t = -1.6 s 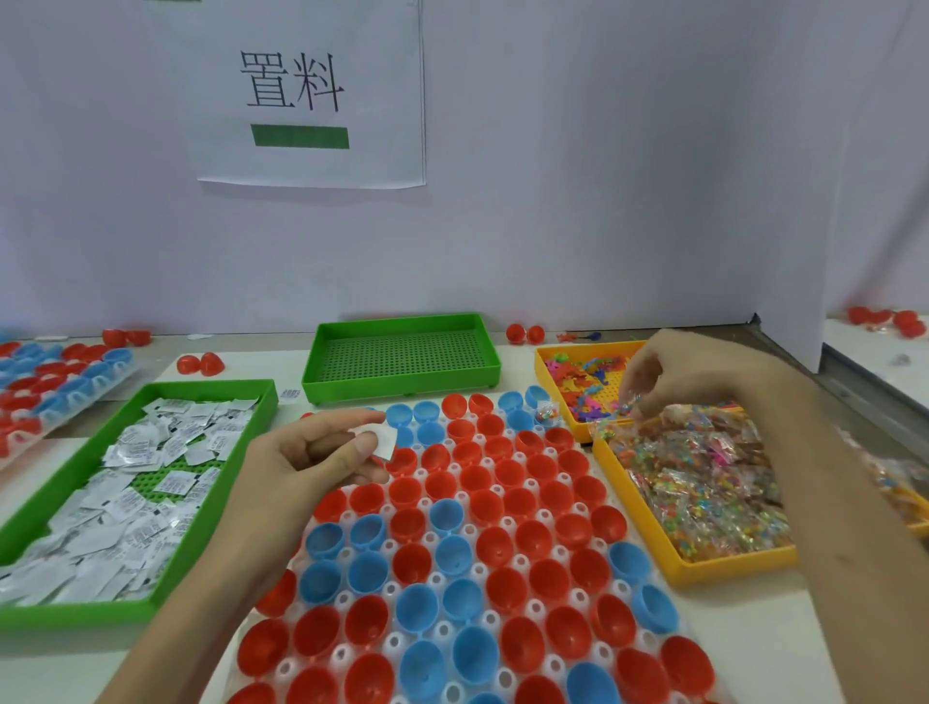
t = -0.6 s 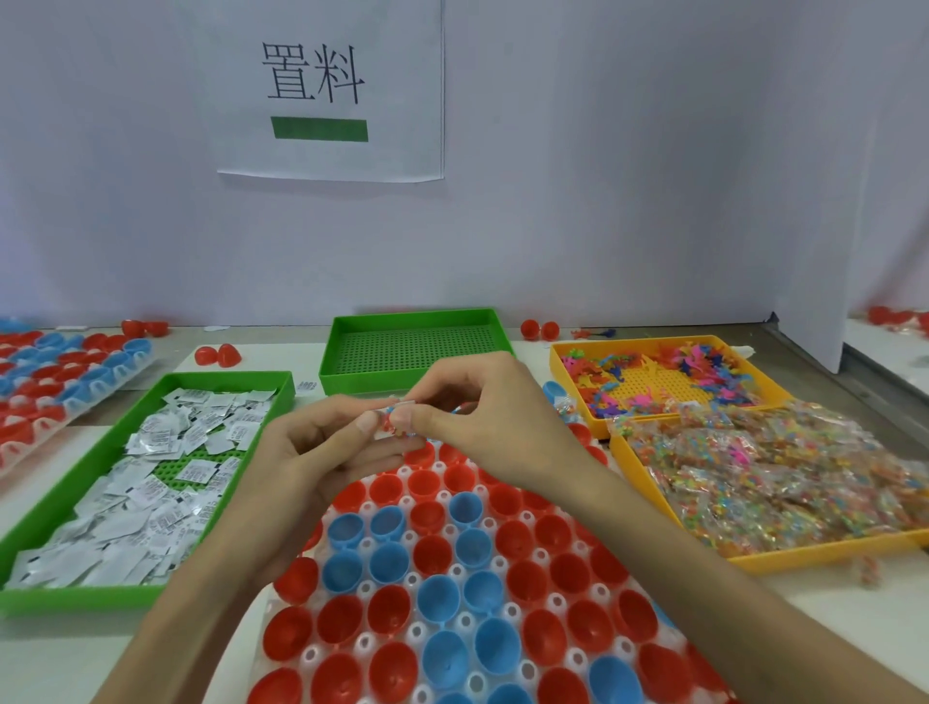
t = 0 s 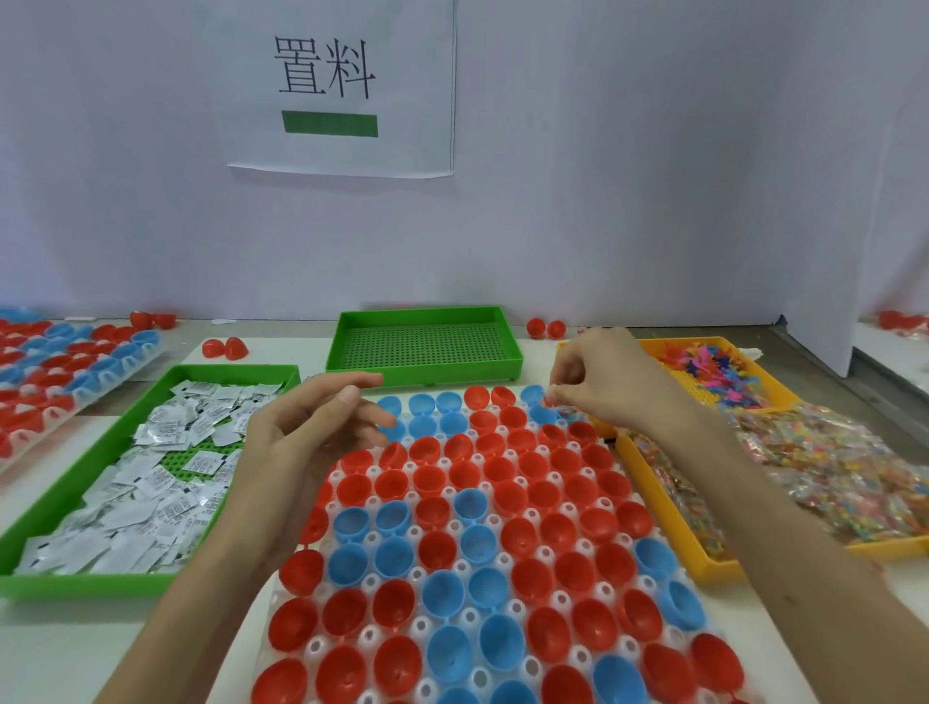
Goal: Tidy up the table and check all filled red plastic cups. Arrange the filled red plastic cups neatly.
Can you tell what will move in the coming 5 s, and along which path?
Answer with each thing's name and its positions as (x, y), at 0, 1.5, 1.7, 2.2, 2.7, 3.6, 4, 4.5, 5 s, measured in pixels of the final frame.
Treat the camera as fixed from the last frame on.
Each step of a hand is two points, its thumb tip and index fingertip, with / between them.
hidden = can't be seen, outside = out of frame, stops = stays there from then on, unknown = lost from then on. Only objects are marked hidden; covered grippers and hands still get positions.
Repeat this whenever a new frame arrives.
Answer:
small pink plastic toy: hidden hidden hidden (784, 402) (688, 403) (524, 473) (531, 488) (530, 491) (534, 498)
white paper slip: hidden hidden hidden hidden hidden (487, 480) (493, 488) (493, 494) (498, 503)
left hand: (352, 397)/(382, 381) (349, 400)/(375, 407) (345, 397)/(370, 406) (224, 454)/(218, 429) (214, 401)/(200, 370) (475, 462)/(494, 459) (497, 482)/(498, 455) (498, 494)/(510, 455) (500, 501)/(512, 465)
right hand: (543, 402)/(554, 402) (715, 461)/(723, 439) (726, 468)/(731, 452) (776, 398)/(770, 383) (680, 403)/(681, 381) (528, 471)/(531, 470) (523, 476)/(524, 479) (522, 484)/(523, 480) (530, 492)/(522, 490)

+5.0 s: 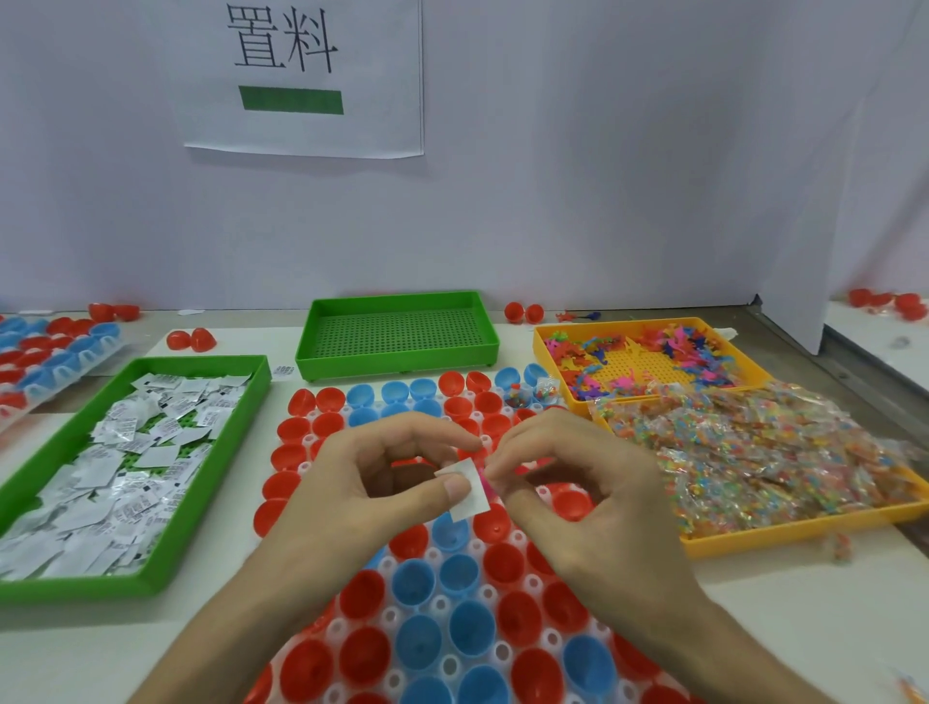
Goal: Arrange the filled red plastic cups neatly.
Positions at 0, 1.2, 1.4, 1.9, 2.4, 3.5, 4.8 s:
small pink plastic toy: (486, 483) (480, 490) (478, 489) (481, 496) (487, 485) hidden (486, 402)
left hand: (467, 487)/(479, 450) (493, 500)/(485, 478) (495, 520)/(491, 488) (486, 507)/(487, 433) (493, 499)/(482, 431) (234, 409)/(246, 385) (234, 401)/(235, 383)
right hand: (499, 477)/(488, 475) (484, 484)/(490, 459) (486, 488)/(488, 463) (480, 497)/(470, 432) (483, 496)/(492, 476) (471, 392)/(476, 394) (605, 338)/(611, 332)

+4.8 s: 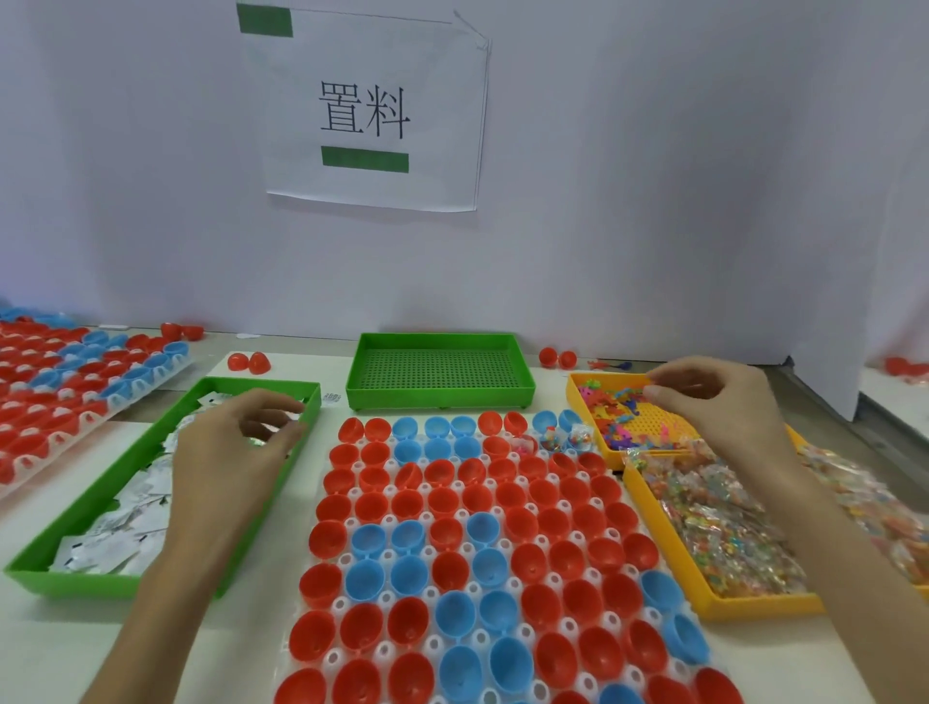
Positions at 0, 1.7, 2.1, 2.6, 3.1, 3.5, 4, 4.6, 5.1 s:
printed paper slip bundled with a pink toy: hidden (474, 498) (469, 505) (470, 506) (485, 478) (515, 477) (513, 484) (520, 490) (519, 493)
left hand: (301, 423)/(305, 407) (480, 480)/(497, 438) (478, 477)/(497, 436) (486, 470)/(510, 436) (477, 461)/(506, 429) (519, 476)/(531, 446) (511, 507)/(519, 481) (517, 512)/(521, 475) (525, 513)/(516, 466)
right hand: (645, 391)/(650, 385) (465, 516)/(462, 493) (492, 516)/(496, 498) (490, 512)/(468, 493) (491, 498)/(508, 478) (514, 482)/(536, 479) (688, 441)/(689, 434) (649, 429)/(638, 420) (529, 500)/(530, 490)

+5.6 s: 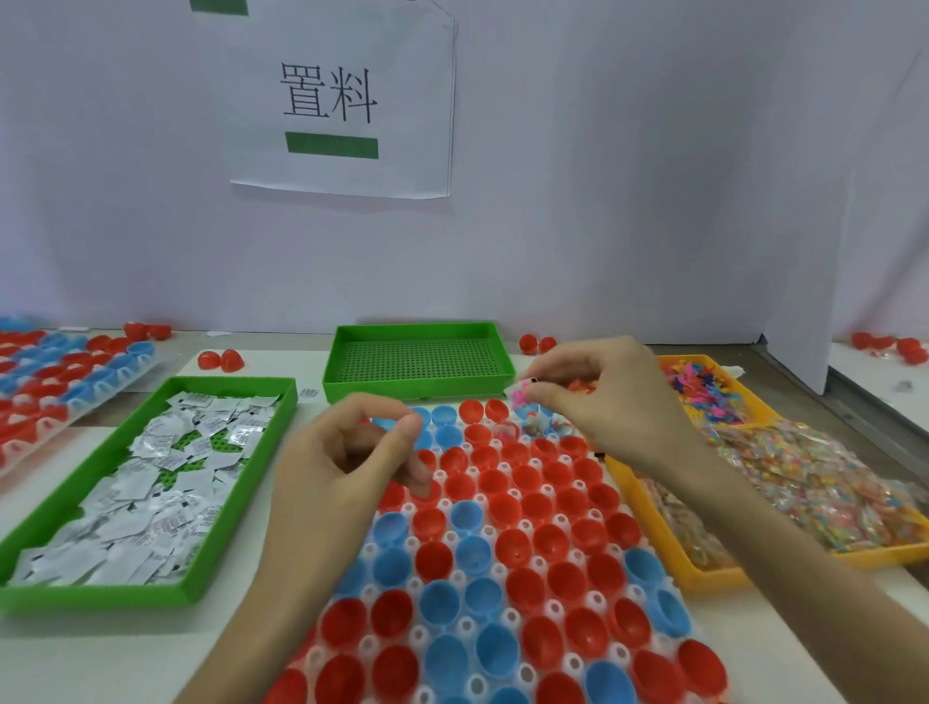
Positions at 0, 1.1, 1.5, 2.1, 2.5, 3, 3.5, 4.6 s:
printed paper slip bundled with a pink toy: (520, 393) (476, 433) stops
white paper slip bundled with an orange toy and clear packet: hidden hidden hidden hidden hidden (435, 487) (454, 502) (464, 485)
left hand: (418, 425)/(419, 431) (220, 480)/(226, 452) (214, 462)/(221, 443) (226, 405)/(223, 388) (233, 399)/(229, 384) (446, 461)/(433, 443) (467, 469)/(455, 458) (466, 481)/(464, 467)
right hand: (517, 392)/(519, 387) (488, 384)/(478, 369) (579, 392)/(572, 401) (600, 387)/(593, 383) (622, 367)/(612, 359) (498, 458)/(490, 444) (468, 502)/(453, 471) (635, 450)/(632, 457)

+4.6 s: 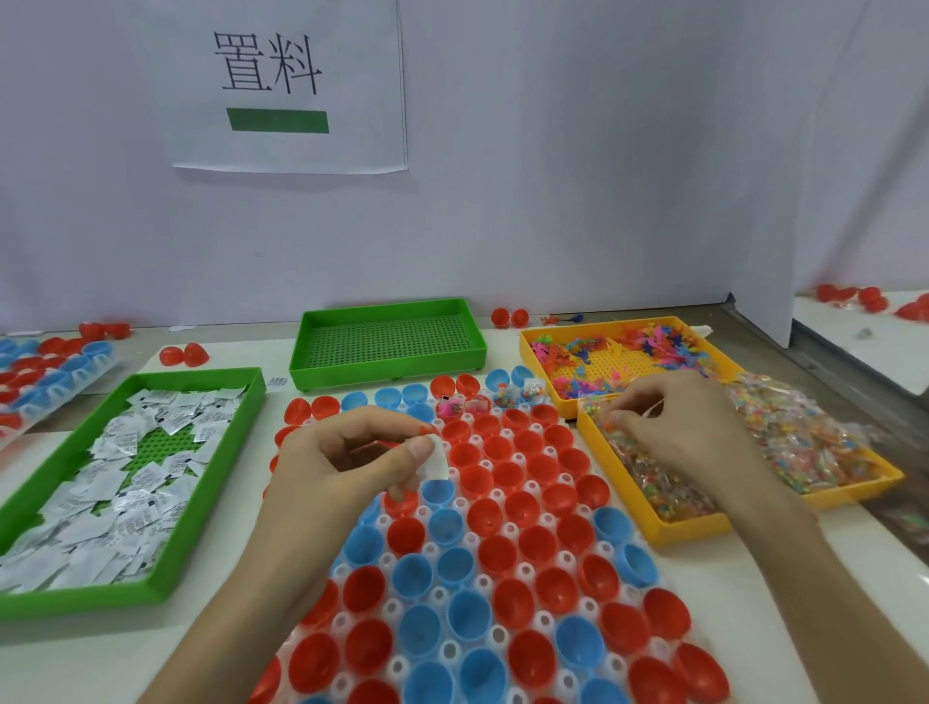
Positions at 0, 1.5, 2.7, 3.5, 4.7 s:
white paper slip bundled with an orange toy and clear packet: (428, 459) (439, 469) (405, 387) (400, 416) (412, 412)
left hand: (428, 454)/(428, 441) (451, 465)/(448, 451) (309, 395)/(306, 361) (180, 482)/(196, 456) (224, 385)/(226, 375)
right hand: (606, 414)/(603, 421) (445, 477)/(450, 464) (416, 380)/(415, 379) (402, 412)/(400, 402) (556, 383)/(559, 388)

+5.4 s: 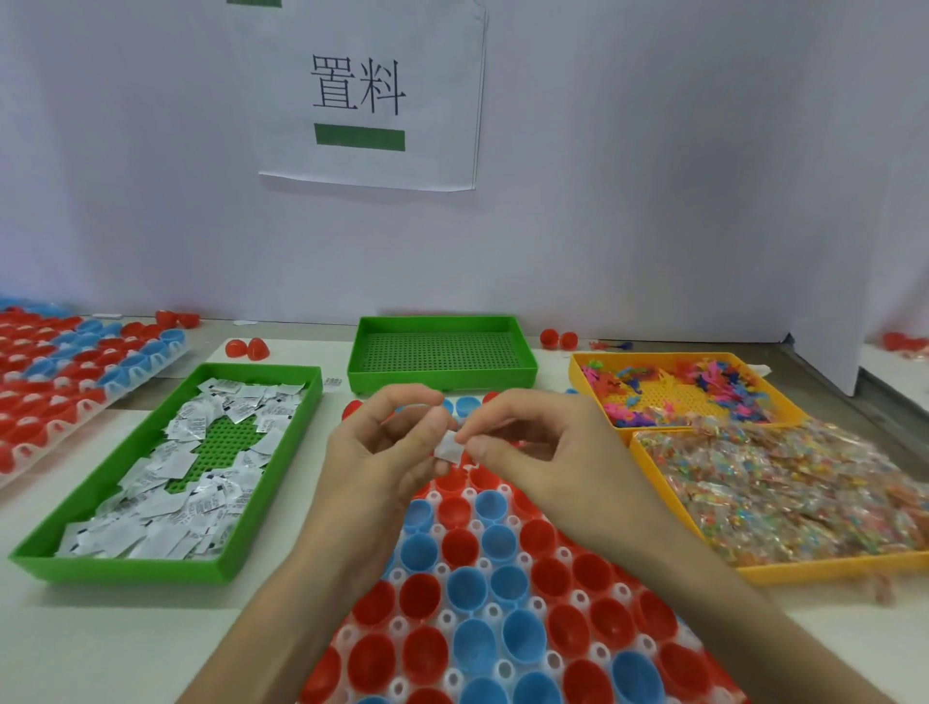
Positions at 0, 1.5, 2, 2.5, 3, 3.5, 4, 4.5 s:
white paper slip bundled with a red-orange toy: (450, 447) (503, 470) (493, 466) (504, 477) (516, 489) (504, 484) (455, 414) (443, 420)
left hand: (446, 425)/(447, 409) (510, 491)/(515, 460) (496, 477)/(510, 443) (507, 495)/(507, 462) (520, 510)/(518, 468) (514, 511)/(513, 466) (453, 423)/(456, 414) (440, 415)/(448, 412)
right hand: (468, 442)/(458, 443) (543, 426)/(536, 418) (638, 448)/(640, 450) (577, 430)/(583, 418) (514, 471)/(516, 444) (514, 497)/(507, 476) (587, 414)/(585, 404) (647, 385)/(643, 377)

